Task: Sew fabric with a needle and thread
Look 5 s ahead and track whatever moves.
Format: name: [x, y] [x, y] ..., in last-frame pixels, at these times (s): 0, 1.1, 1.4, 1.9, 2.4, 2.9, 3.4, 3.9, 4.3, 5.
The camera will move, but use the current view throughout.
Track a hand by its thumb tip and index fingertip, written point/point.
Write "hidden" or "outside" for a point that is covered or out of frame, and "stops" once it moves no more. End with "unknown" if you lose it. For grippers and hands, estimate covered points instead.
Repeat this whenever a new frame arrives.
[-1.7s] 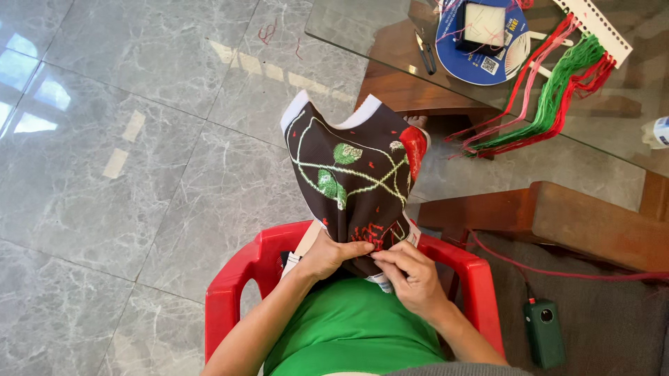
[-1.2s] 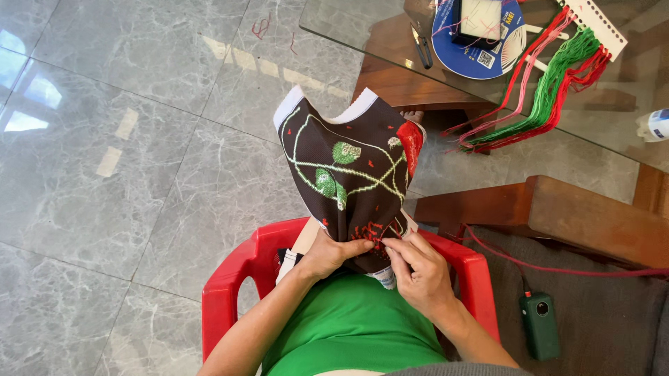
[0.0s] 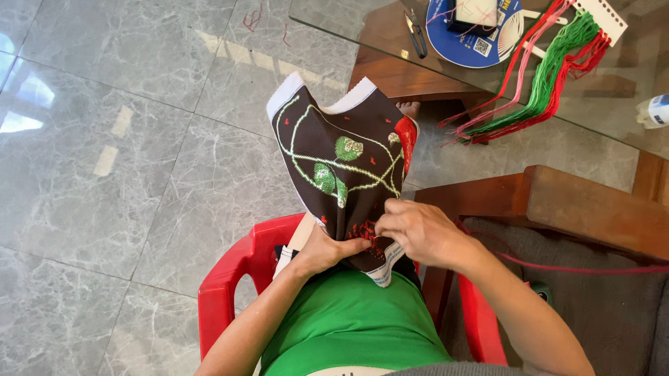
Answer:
needle with red thread: [374, 236] [375, 243] [375, 243] [374, 243] [374, 241] [381, 224] [378, 225] [366, 243] [360, 267] [375, 281]
left hand: [373, 242]/[369, 211] [371, 244]/[374, 221] [373, 243]/[375, 223] [372, 242]/[374, 222] [369, 231]/[371, 210] [364, 225]/[365, 204] [365, 227]/[365, 205] [357, 215]/[360, 198] [362, 223]/[363, 204] [339, 206]/[334, 195]
right hand: [383, 227]/[376, 235] [380, 235]/[374, 245] [382, 230]/[375, 241] [379, 236]/[373, 244] [376, 236]/[380, 241] [387, 226]/[382, 215] [388, 231]/[381, 226] [374, 248]/[370, 241] [351, 303]/[351, 301] [376, 314]/[374, 310]

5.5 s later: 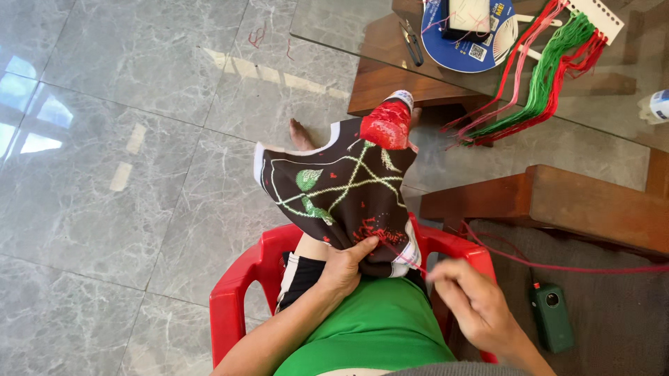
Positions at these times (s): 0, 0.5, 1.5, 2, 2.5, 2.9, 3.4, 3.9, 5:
needle with red thread: [424, 272] [431, 281] [454, 217] [387, 243] stops
left hand: [376, 238]/[362, 215] [377, 238]/[366, 215] [384, 239]/[368, 218] [379, 241]/[373, 219] stops
right hand: [442, 284]/[431, 281] [439, 296]/[434, 296] [474, 200]/[471, 199] [398, 250]/[391, 241] [400, 244]/[388, 235] [405, 248]/[389, 235] [400, 245]/[390, 236] [393, 244]/[386, 238] [386, 246]/[385, 244]

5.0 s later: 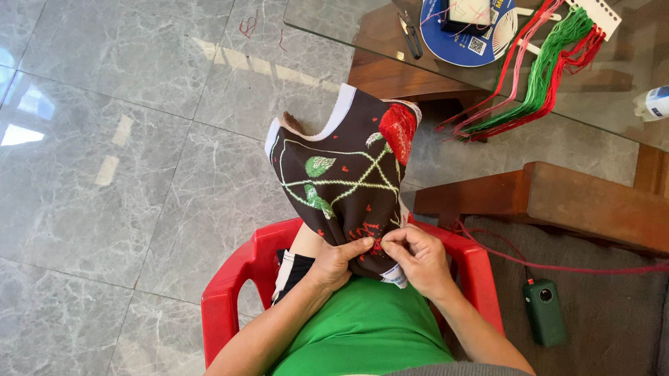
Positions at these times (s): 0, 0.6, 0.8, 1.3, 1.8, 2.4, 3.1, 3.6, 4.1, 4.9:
needle with red thread: [382, 241] [384, 238] [382, 237] [363, 229] [361, 233] [375, 209] [408, 249] [379, 280] [377, 239] [378, 237]
left hand: [381, 242]/[370, 218] [385, 242]/[373, 216] [388, 241]/[375, 218] [383, 238]/[373, 221] [383, 242]/[374, 226] [389, 242]/[375, 221] [377, 239]/[365, 210] [369, 232]/[360, 209] [371, 235]/[365, 210] [371, 237]/[365, 215]
right hand: [384, 244]/[383, 242] [393, 239]/[391, 235] [388, 238]/[384, 232] [362, 220]/[370, 219] [361, 227]/[367, 229] [381, 203]/[373, 208] [418, 261]/[410, 254] [383, 291]/[380, 290] [386, 245]/[382, 237] [387, 242]/[381, 236]

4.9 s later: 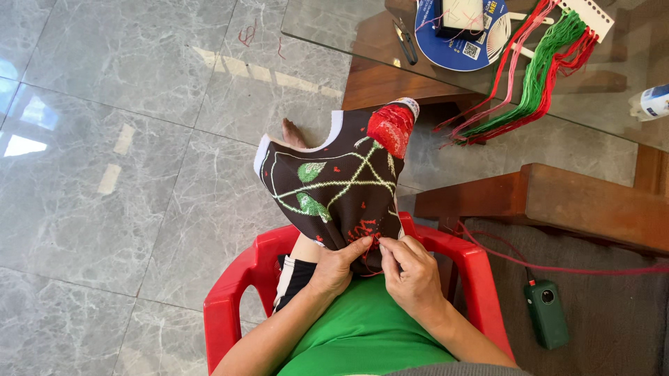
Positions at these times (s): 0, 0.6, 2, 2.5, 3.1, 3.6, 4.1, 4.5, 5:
dark embroidered fabric: [341, 186] [342, 186] [334, 180] [339, 180] [338, 182] [340, 172] stops
needle with red thread: [377, 241] [377, 243] [383, 215] [390, 220] [386, 209] [386, 199] [386, 204] stops
left hand: [371, 241]/[365, 219] [370, 239]/[362, 218] [374, 218]/[371, 208] [379, 218]/[366, 203] [372, 206]/[372, 195] [378, 196]/[377, 184] [379, 198]/[382, 189] [380, 201]/[377, 196] [381, 201]/[376, 195]
right hand: [387, 245]/[381, 239] [386, 250]/[380, 242] [392, 221]/[386, 215] [396, 226]/[394, 220] [394, 212]/[391, 209] [393, 204]/[392, 198] [396, 212]/[392, 204] [393, 216]/[391, 210] [392, 215]/[391, 211]

